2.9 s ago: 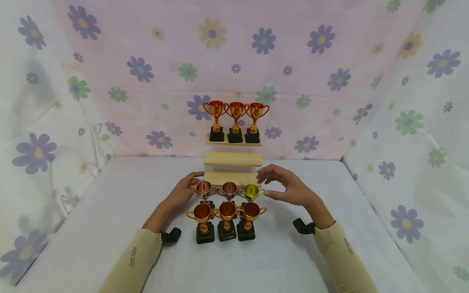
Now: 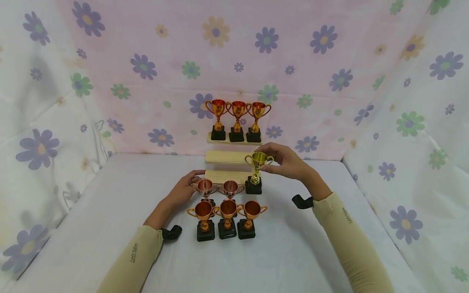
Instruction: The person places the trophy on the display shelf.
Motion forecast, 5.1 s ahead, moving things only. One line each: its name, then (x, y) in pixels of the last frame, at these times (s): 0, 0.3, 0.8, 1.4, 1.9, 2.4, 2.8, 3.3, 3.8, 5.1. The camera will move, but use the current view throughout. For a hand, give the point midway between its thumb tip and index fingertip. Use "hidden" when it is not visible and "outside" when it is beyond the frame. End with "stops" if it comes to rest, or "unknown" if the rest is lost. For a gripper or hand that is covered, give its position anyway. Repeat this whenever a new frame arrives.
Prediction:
yellow-gold trophy: (256, 173) (251, 162) (239, 153) (226, 141) (219, 142) stops
right hand: (253, 161) (248, 150) (235, 140) (222, 128) (214, 130) (211, 128) (211, 129) (212, 128) (226, 129) (254, 197)

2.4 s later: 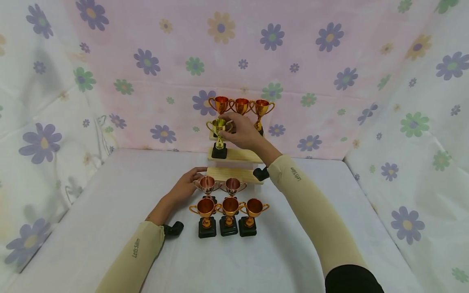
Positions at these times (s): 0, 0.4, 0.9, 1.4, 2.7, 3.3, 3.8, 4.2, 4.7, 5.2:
orange-gold trophy: (251, 217) (251, 217) (251, 217) (251, 217) (251, 217) (251, 218) (252, 217) (253, 217) (257, 213) (260, 208)
right hand: (214, 126) (214, 126) (215, 125) (229, 127) (257, 195) (249, 212) (250, 210) (250, 207) (255, 201) (258, 196)

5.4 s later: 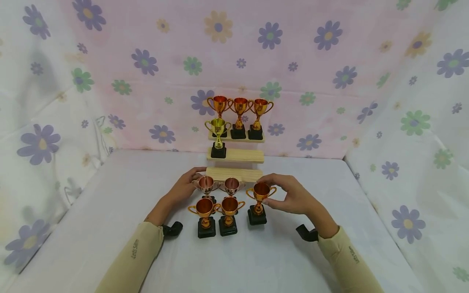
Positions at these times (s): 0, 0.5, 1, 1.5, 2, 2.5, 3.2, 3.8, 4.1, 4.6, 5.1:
orange-gold trophy: (259, 203) (261, 191) (257, 182) (253, 170) (247, 156) (246, 145) (242, 142) (240, 141) stops
right hand: (256, 193) (257, 181) (254, 172) (250, 157) (244, 144) (242, 132) (239, 128) (237, 128) stops

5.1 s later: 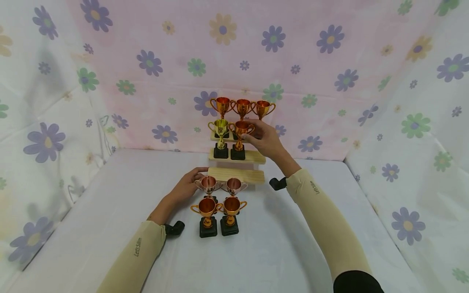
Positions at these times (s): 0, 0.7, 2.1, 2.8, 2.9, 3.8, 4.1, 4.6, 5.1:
right hand: (237, 128) (238, 128) (252, 168) (241, 191) (237, 195) (225, 206) (225, 206) (226, 207) (235, 199)

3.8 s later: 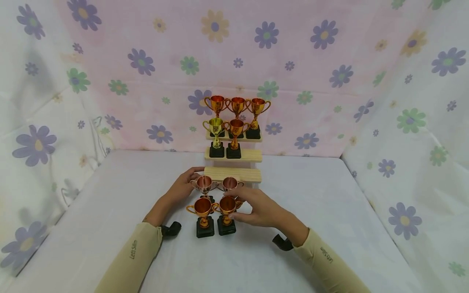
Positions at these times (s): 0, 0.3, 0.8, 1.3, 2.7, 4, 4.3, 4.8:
orange-gold trophy: (227, 216) (227, 216) (228, 216) (236, 210) (259, 179) (262, 151) (261, 147) (258, 145)
right hand: (221, 206) (221, 206) (222, 207) (231, 198) (258, 168) (260, 139) (260, 134) (256, 132)

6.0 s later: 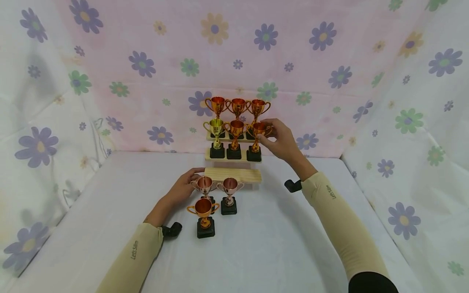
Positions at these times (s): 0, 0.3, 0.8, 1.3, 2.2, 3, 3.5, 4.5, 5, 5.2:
right hand: (255, 129) (254, 129) (253, 128) (253, 130) (263, 146) (241, 168) (227, 182) stops

